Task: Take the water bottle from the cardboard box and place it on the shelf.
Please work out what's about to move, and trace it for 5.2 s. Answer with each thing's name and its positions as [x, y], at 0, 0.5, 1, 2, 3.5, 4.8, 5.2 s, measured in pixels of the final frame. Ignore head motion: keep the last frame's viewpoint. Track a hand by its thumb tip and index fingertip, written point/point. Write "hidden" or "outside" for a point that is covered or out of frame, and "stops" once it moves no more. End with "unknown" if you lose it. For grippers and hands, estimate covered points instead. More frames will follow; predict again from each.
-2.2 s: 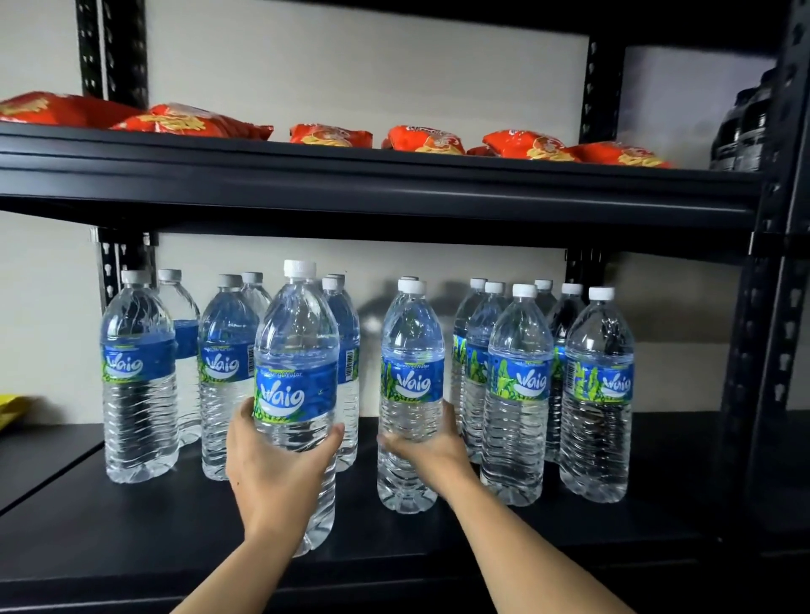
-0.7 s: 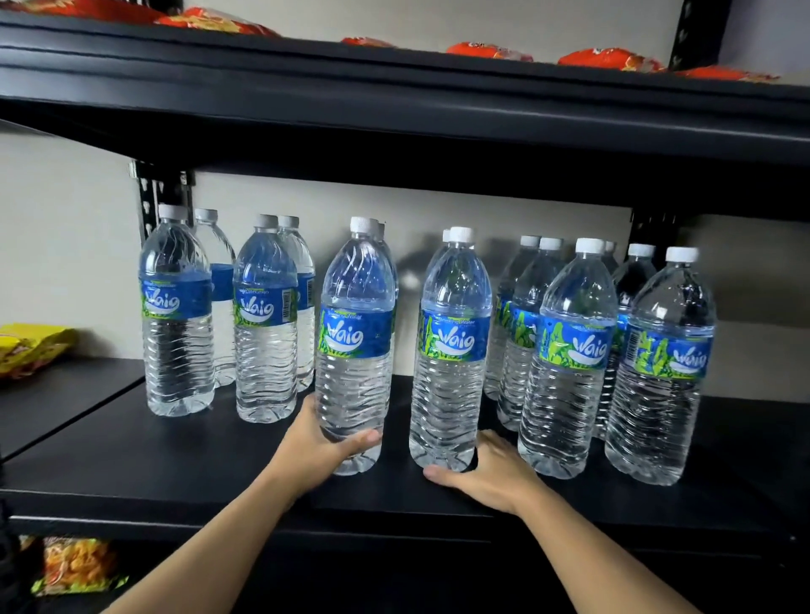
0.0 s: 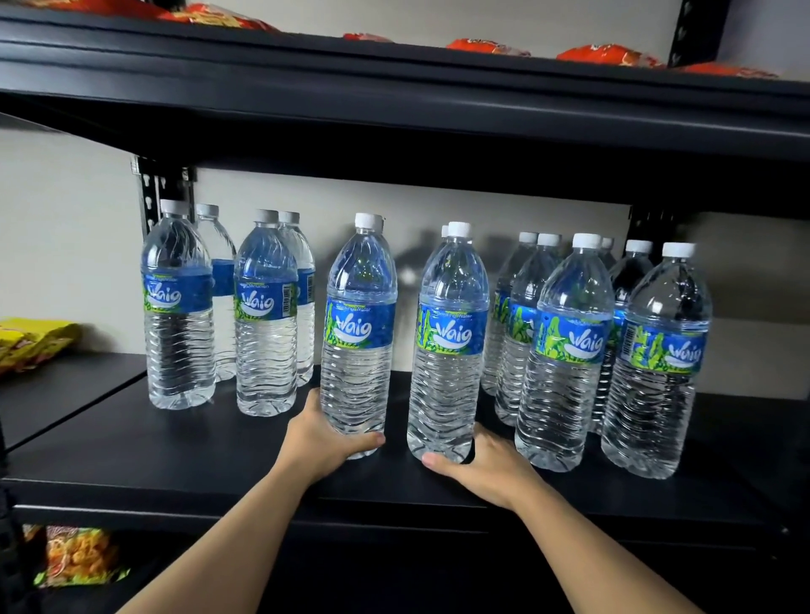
left hand: [383, 440]/[341, 402] [383, 441]/[344, 401] [383, 439]/[342, 403] outside outside outside outside
right hand: [424, 455]/[451, 428] [424, 454]/[449, 430] [425, 456]/[453, 430] outside outside outside unknown

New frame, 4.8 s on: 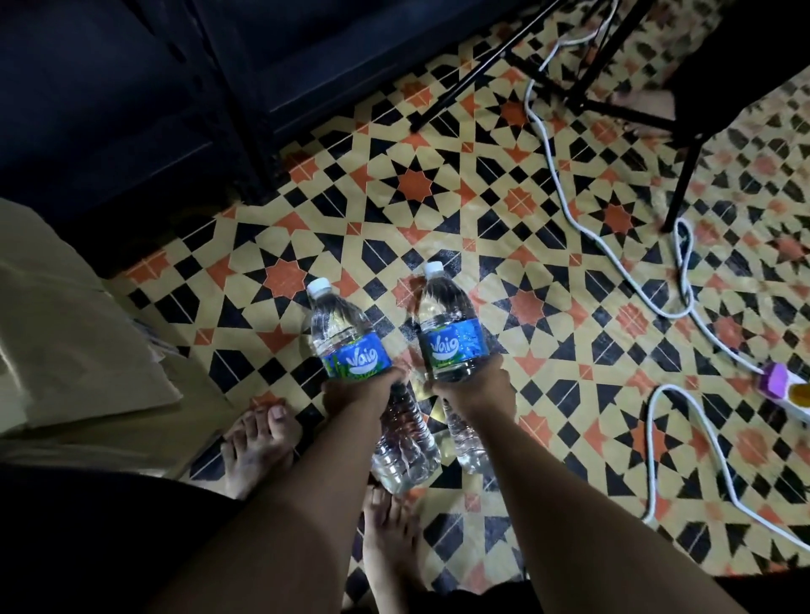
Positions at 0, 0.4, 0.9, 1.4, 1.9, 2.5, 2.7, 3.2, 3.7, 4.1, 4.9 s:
clear water bottle with blue label: [370, 382] [355, 383] [333, 285] hidden hidden hidden hidden hidden hidden hidden hidden
clear water bottle with blue label: [457, 365] [458, 367] [486, 259] hidden hidden hidden hidden hidden hidden hidden hidden
left hand: [405, 367]/[342, 386] [390, 376]/[351, 388] [424, 253]/[325, 260] unknown
right hand: [421, 387]/[476, 365] [421, 382]/[480, 369] [413, 288]/[515, 250] unknown

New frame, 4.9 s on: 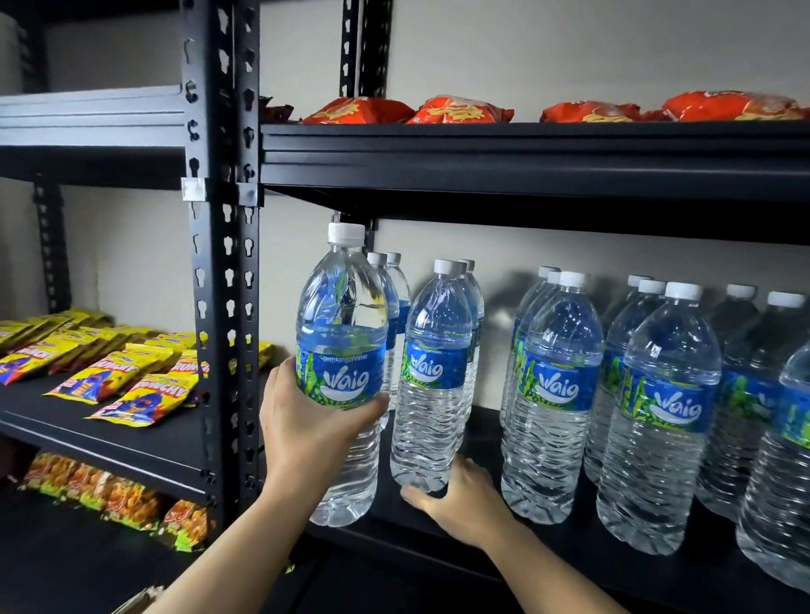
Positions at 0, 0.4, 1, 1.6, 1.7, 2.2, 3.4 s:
clear water bottle with blue label: [342, 377] [334, 360] [340, 367] [350, 360] stops
left hand: [390, 394]/[334, 369] [376, 374]/[325, 349] [369, 446]/[325, 407] [370, 443]/[326, 407] [370, 446]/[326, 409] [368, 443]/[333, 415] [371, 446]/[320, 402]

